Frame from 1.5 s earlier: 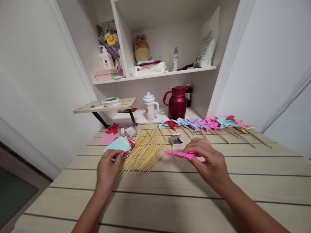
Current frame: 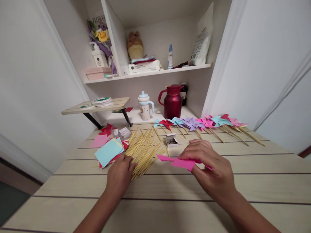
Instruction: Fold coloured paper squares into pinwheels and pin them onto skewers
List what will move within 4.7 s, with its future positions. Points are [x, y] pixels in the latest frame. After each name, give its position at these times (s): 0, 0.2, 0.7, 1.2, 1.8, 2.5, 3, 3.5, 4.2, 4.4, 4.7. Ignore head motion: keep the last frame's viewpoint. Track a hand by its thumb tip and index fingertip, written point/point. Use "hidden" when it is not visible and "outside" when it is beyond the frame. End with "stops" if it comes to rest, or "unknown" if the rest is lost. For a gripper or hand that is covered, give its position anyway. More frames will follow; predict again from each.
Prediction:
bright pink paper pinwheel: [184, 163] [187, 160] [191, 155] [190, 153] [185, 149] [181, 149] [180, 150] [181, 150] [201, 131] [196, 134] [194, 137]
bamboo skewer: hidden hidden hidden hidden [137, 159] [139, 159] [143, 164] [140, 167] [148, 150] [155, 153] [163, 151]
left hand: [133, 163]/[133, 163] [138, 156]/[137, 158] [143, 151]/[142, 154] [140, 146]/[141, 148] [134, 145]/[134, 145] [137, 150]/[137, 146] [143, 151]/[144, 150] [143, 152]/[144, 155] [148, 139]/[149, 143] [156, 145]/[157, 149] [165, 152]/[167, 155]
right hand: [187, 157]/[182, 161] [189, 155]/[184, 158] [193, 151]/[189, 155] [190, 150]/[188, 153] [187, 148]/[186, 150] [183, 149]/[182, 150] [184, 149]/[182, 152] [183, 150]/[181, 151] [198, 136]/[196, 134] [194, 138]/[194, 136] [192, 140]/[192, 139]

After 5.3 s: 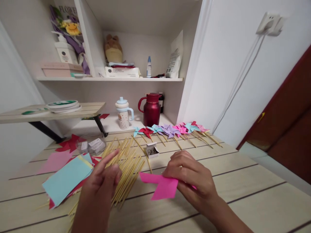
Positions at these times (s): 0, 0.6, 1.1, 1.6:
bright pink paper pinwheel: [165, 184] [165, 197] [168, 197] [170, 192]
bamboo skewer: [145, 173] [147, 180] [147, 177] [155, 180]
left hand: [120, 166]/[116, 156] [144, 180]/[150, 179] [147, 186]/[150, 177] [155, 193]/[157, 185]
right hand: [172, 174]/[163, 179] [170, 180]/[160, 186] [173, 180]/[164, 186] [173, 180]/[167, 184]

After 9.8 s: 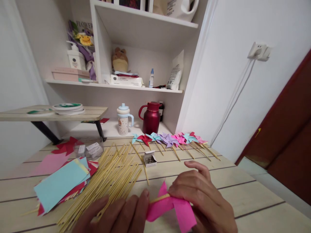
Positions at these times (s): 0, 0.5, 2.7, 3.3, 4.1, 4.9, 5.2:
bright pink paper pinwheel: [173, 205] [171, 197] [137, 154] [135, 154] [133, 156] [150, 135] [156, 129]
bamboo skewer: hidden hidden [138, 187] [137, 193] [136, 194] [149, 165] [159, 157]
right hand: [182, 195]/[171, 197] [178, 190]/[168, 190] [133, 199]/[137, 215] [131, 206]/[139, 219] [129, 209]/[137, 220] [149, 173]/[150, 183] [163, 168]/[163, 175]

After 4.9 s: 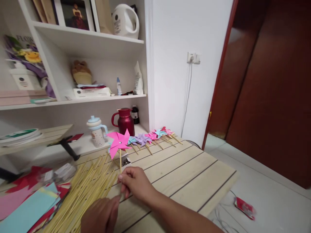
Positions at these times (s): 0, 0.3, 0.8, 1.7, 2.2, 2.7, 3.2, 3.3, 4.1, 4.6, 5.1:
bright pink paper pinwheel: [120, 142] [126, 136] [162, 133] [144, 139] [135, 142] stops
bamboo skewer: [121, 170] [131, 160] [167, 148] [150, 150] [142, 151] [141, 152] stops
left hand: [117, 206]/[120, 204] [130, 209]/[131, 211] [130, 203]/[127, 213] [127, 204]/[128, 210] [127, 205]/[129, 209] [126, 204]/[128, 210] [127, 205]/[129, 208] [127, 204]/[129, 208] [127, 212]/[125, 216] [73, 202]/[81, 184] [40, 220]/[38, 207]
right hand: [117, 177]/[119, 184] [131, 168]/[131, 174] [166, 160]/[167, 157] unknown

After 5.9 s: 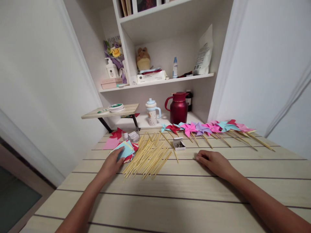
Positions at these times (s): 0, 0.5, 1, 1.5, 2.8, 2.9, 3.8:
light blue paper square: [123, 150] [124, 151] [123, 150] [125, 150] [175, 144] [190, 150] [196, 153]
left hand: [123, 158]/[124, 149] [125, 156]/[124, 148] [125, 155]/[124, 149] [124, 154]/[124, 148] [166, 147]/[169, 144] [184, 165]/[191, 161] [177, 150]/[178, 148]
right hand: [197, 157]/[200, 163] [197, 157]/[200, 163] [197, 157]/[200, 163] [197, 158]/[200, 163] [196, 144]/[179, 153] [199, 143]/[184, 150] [199, 149]/[197, 143]

